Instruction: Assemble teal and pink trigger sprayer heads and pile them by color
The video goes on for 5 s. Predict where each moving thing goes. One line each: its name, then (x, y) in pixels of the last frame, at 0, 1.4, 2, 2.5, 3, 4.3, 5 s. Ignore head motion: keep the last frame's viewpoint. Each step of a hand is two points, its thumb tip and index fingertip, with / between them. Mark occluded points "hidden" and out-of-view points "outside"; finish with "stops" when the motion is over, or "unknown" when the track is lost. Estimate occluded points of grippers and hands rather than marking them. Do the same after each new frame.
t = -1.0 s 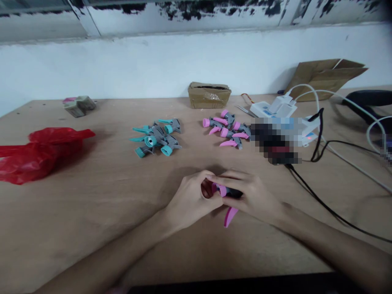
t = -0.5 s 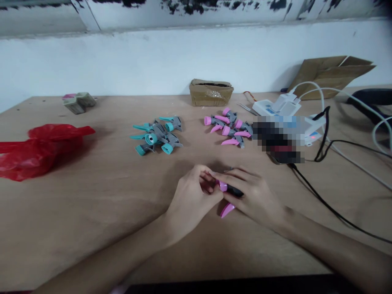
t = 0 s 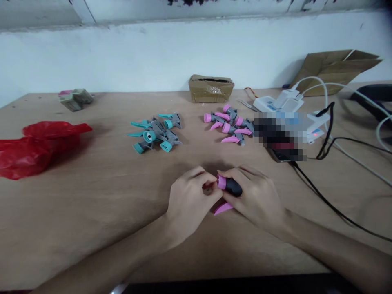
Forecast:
pink and grey trigger sprayer head: (228, 189) (230, 185) (230, 187) (231, 188) (231, 187) (188, 132) (188, 132)
left hand: (212, 187)/(214, 192) (218, 182)/(220, 181) (218, 187)/(221, 183) (219, 188)/(219, 186) (222, 185)/(224, 186) (194, 160)/(201, 166) (199, 155)/(204, 162)
right hand: (224, 187)/(223, 179) (222, 194)/(218, 172) (220, 197)/(220, 178) (220, 196)/(218, 179) (219, 193)/(219, 180) (227, 139)/(230, 131) (217, 137)/(221, 130)

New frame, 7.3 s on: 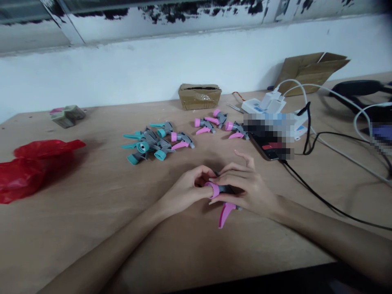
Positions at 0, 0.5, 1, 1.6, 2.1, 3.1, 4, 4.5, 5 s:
pink and grey trigger sprayer head: (222, 194) (222, 195) (222, 182) stops
left hand: (217, 190)/(218, 182) (217, 192)/(217, 183) (215, 178)/(215, 175) (212, 181)/(219, 173) (212, 177)/(218, 176) (214, 177)/(217, 176) (214, 179)/(219, 174) (212, 177)/(218, 176) (213, 176)/(216, 178)
right hand: (213, 200)/(218, 191) (213, 202)/(216, 190) (219, 189)/(220, 174) stops

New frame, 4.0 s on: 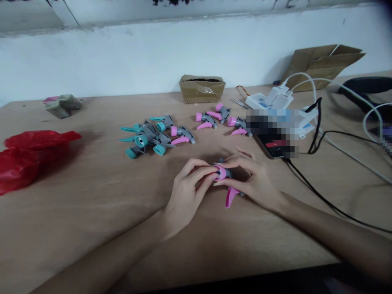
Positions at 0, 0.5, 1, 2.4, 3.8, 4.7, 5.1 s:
left hand: (215, 176)/(220, 172) (213, 174)/(219, 173) (214, 173)/(217, 175) (208, 173)/(216, 172) (220, 189)/(223, 182) (215, 184)/(221, 183) (222, 186)/(225, 182)

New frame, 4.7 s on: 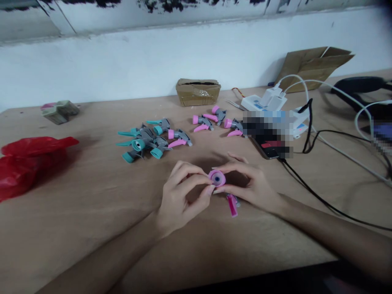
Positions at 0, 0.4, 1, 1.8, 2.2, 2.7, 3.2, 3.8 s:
pink and grey trigger sprayer head: (179, 137) (179, 137) (179, 137) (189, 143) (195, 146) (193, 155) (190, 180) (223, 191)
pink and grey trigger sprayer head: (222, 184) (223, 183) (222, 178) (209, 145) (210, 146) (208, 145) (205, 150) (205, 150)
left hand: (211, 186)/(217, 185) (218, 188)/(221, 184) (208, 181)/(215, 180) (203, 162)/(203, 151) (195, 164)/(194, 152) (186, 158)/(190, 151) (197, 180)/(184, 160) (216, 186)/(216, 178)
right hand: (217, 192)/(215, 175) (218, 188)/(216, 173) (216, 185)/(215, 169) (203, 143)/(203, 136) (203, 147)/(199, 135) (201, 147)/(197, 139) (199, 184)/(191, 150) (222, 195)/(217, 178)

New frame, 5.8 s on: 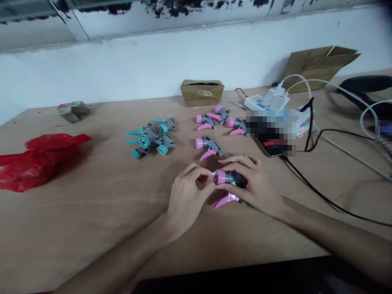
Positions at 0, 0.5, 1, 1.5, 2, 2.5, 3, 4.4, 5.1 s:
pink and grey trigger sprayer head: (227, 182) (229, 177) (225, 190) (226, 194) (228, 196) (230, 196) (229, 191) (204, 151) (204, 151)
pink and grey trigger sprayer head: (206, 122) (206, 122) (206, 122) (206, 122) (206, 122) (206, 122) (206, 122) (201, 122) (220, 137)
small white washer: (215, 176) (213, 169) (221, 180) (222, 184) (220, 188) hidden hidden hidden hidden
left hand: (208, 177)/(211, 180) (209, 168)/(213, 172) (218, 176)/(218, 182) (219, 184)/(218, 183) (220, 192)/(221, 187) (218, 193)/(218, 191) (222, 189)/(226, 188) (185, 160)/(188, 157) (200, 179)/(203, 181)
right hand: (220, 185)/(222, 175) (225, 183)/(226, 169) (221, 197)/(220, 175) (220, 199)/(219, 180) (222, 202)/(221, 183) (220, 201)/(219, 186) (221, 194)/(221, 179) (197, 120)/(199, 118) (217, 145)/(216, 132)

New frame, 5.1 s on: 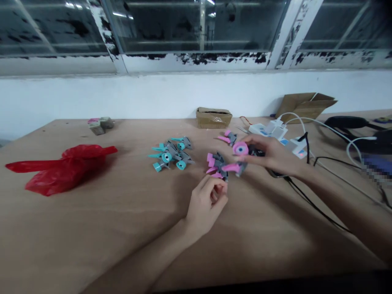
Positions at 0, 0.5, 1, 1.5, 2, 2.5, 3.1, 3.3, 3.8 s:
pink and grey trigger sprayer head: (241, 155) (242, 195) (247, 201) (248, 207) (247, 203) (247, 197) (247, 190) (247, 186) (248, 190)
small white washer: hidden hidden hidden hidden hidden hidden (220, 181) (222, 179) (235, 187)
left hand: (223, 191)/(226, 192) (233, 196)/(236, 195) (235, 202)/(231, 200) (233, 207)/(227, 206) (230, 207)/(228, 203) (230, 200)/(232, 201) (217, 187)/(218, 191) (219, 180)/(219, 185) (232, 185)/(232, 195)
right hand: (239, 161)/(236, 151) (234, 197)/(230, 187) (238, 210)/(230, 198) (238, 221)/(232, 207) (237, 213)/(230, 201) (236, 203)/(230, 192) (238, 194)/(231, 182) (239, 191)/(234, 177) (241, 197)/(236, 181)

